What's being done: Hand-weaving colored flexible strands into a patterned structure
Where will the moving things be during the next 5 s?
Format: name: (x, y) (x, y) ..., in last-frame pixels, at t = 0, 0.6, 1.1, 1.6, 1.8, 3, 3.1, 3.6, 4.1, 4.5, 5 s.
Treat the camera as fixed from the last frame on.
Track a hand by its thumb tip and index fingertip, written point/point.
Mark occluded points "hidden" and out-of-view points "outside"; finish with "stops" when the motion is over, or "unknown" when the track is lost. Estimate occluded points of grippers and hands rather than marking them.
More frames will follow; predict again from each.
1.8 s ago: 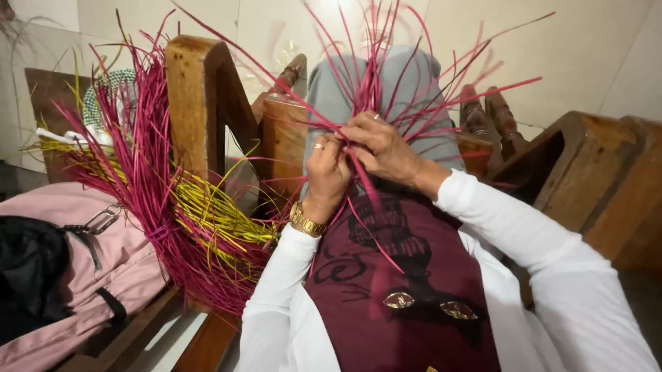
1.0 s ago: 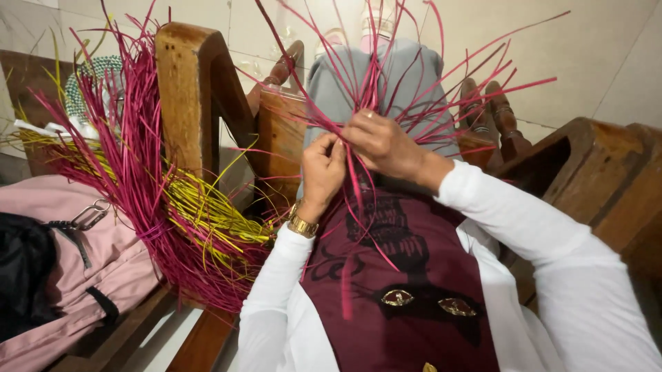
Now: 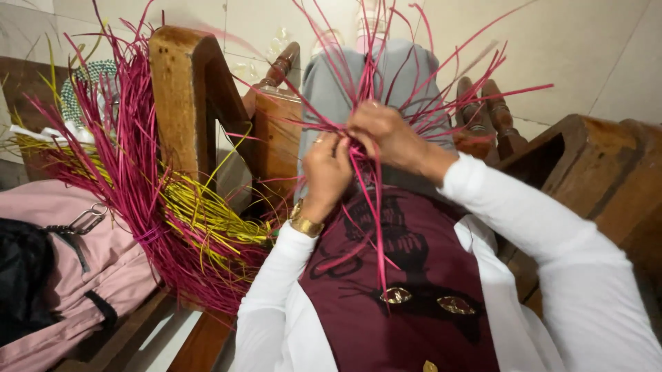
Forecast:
pink woven strand piece: (354, 147) (345, 154) (355, 159) (353, 153) (356, 152) (351, 153) (354, 153) (348, 159) stops
left hand: (344, 140)/(350, 139) (343, 142)/(348, 146) (345, 159)/(350, 149) (345, 150)/(349, 149) (347, 153)/(356, 151) (356, 149)/(348, 138) (352, 149)/(350, 143) (347, 140)/(344, 143) (331, 151)/(336, 158) (332, 151)/(342, 150) (338, 156)/(348, 155)
right hand: (347, 128)/(349, 133) (350, 159)/(350, 165) (340, 138)/(340, 146) (358, 146)/(355, 144) (359, 150)/(355, 144) (354, 151)/(350, 141) (356, 145)/(351, 139) (343, 161)/(340, 158) (359, 152)/(346, 138) (342, 149)/(334, 141) (335, 147)/(336, 145)

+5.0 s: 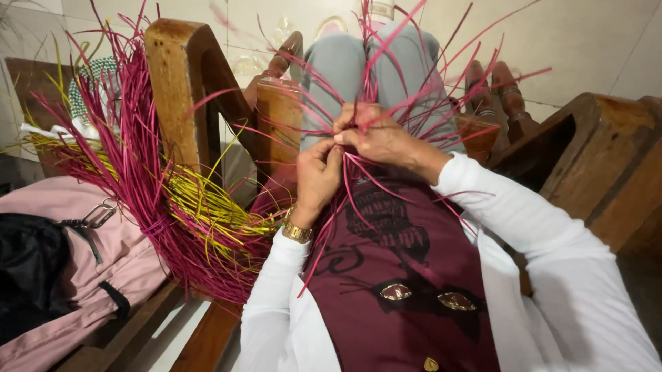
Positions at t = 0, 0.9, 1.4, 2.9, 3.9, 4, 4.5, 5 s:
left hand: (337, 146)/(348, 145) (336, 144)/(341, 145) (341, 146)/(347, 140) (345, 143)/(350, 150) (344, 138)/(340, 135) (348, 135)/(343, 130) (339, 140)/(337, 152) (329, 140)/(332, 151)
right hand: (334, 137)/(335, 135) (341, 127)/(339, 123) (345, 139)/(348, 139) (361, 154)/(350, 159) (350, 163)/(345, 159) (351, 152)/(343, 139) (325, 182)/(327, 178) (354, 147)/(337, 139)

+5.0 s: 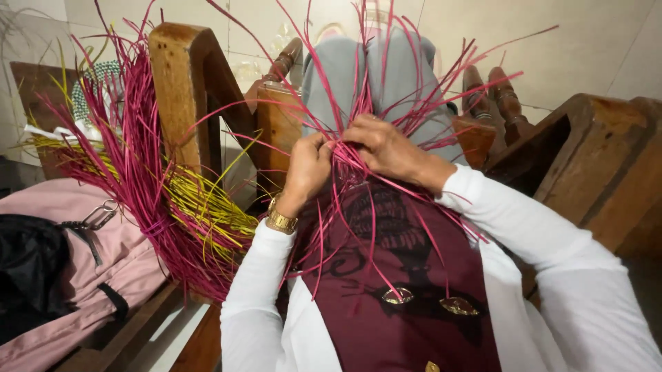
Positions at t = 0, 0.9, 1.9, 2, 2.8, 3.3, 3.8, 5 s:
pink woven strand piece: (343, 148) (343, 150) (350, 157) (350, 156) (347, 161) (348, 158) (348, 149) (348, 150)
left hand: (329, 141)/(332, 152) (330, 142)/(340, 146) (341, 151)/(349, 151) (342, 151)/(348, 150) (332, 152)/(340, 145) (338, 151)/(343, 153) (332, 144)/(338, 138) (330, 138)/(332, 142)
right hand: (354, 148)/(337, 140) (338, 137)/(342, 139) (338, 132)/(341, 133) (341, 128)/(342, 128) (348, 151)/(343, 135) (350, 159)/(351, 162) (345, 120)/(336, 118) (364, 174)/(364, 174)

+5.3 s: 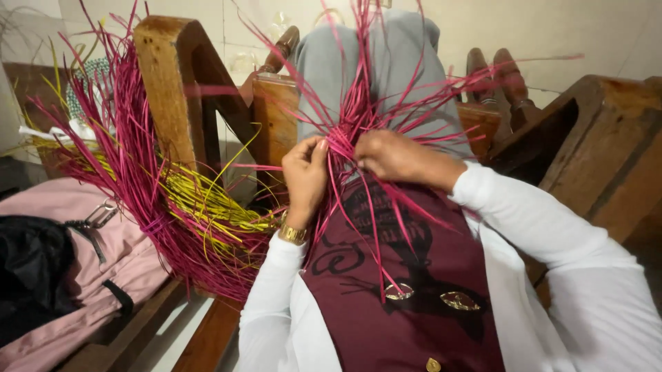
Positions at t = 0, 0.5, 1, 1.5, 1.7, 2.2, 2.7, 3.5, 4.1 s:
pink woven strand piece: (342, 143) (332, 152) (335, 157) (343, 152) stops
single pink strand: hidden hidden hidden hidden hidden hidden hidden (154, 186) (191, 78)
left hand: (324, 140)/(329, 138) (319, 151)/(326, 152) (322, 148)/(324, 151) (195, 198)/(194, 198) (50, 191)/(63, 193) (124, 210)/(117, 196) (136, 190)/(132, 191) (147, 205)/(152, 195) (118, 213)/(118, 198)
right hand: (360, 165)/(361, 164) (328, 144)/(328, 144) (331, 145)/(323, 148) (334, 140)/(327, 134) (336, 142)/(329, 136) (295, 151)/(279, 139) (226, 196)/(213, 198) (173, 152)/(182, 162) outside

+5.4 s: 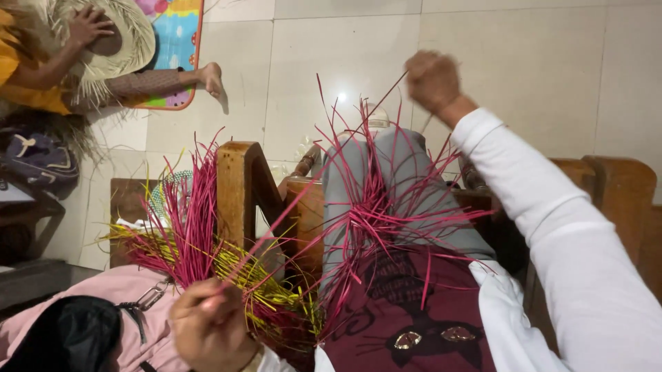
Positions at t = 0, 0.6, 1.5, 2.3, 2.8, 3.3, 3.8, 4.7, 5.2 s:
single pink strand: (308, 187) (255, 85) (341, 198) hidden hidden hidden hidden hidden hidden
left hand: (215, 308)/(217, 291) (336, 173)/(334, 172) (292, 205)/(294, 218) (355, 207)/(352, 212) (352, 214)/(353, 217) (352, 214)/(356, 215) (353, 217)/(356, 216) (355, 213)/(355, 212) (361, 202)/(364, 204)
right hand: (422, 76)/(418, 80) (345, 159)/(335, 150) (418, 143)/(413, 139) (359, 209)/(361, 193) (354, 206)/(349, 199) (363, 214)/(353, 211) (360, 207)/(354, 203) (359, 195)/(358, 191) (373, 212)/(375, 209)

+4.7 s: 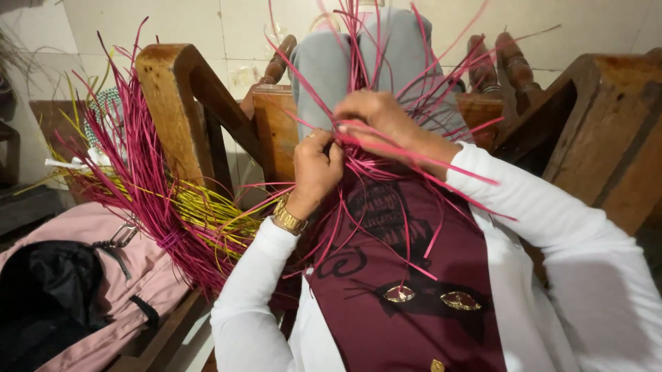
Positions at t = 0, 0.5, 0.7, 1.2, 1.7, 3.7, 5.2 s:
pink woven strand piece: (349, 148) (353, 139) (353, 139) (344, 132) (342, 125) (309, 160) (290, 184)
left hand: (335, 144)/(336, 143) (343, 128)/(347, 130) (345, 130)/(347, 135) (332, 126)/(330, 130) (322, 102)/(324, 102) (324, 147)/(301, 143) (139, 224)/(126, 226)
right hand: (337, 128)/(336, 122) (358, 142)/(360, 137) (357, 145)/(357, 139) (341, 135)/(348, 141) (333, 150)/(348, 142) unknown

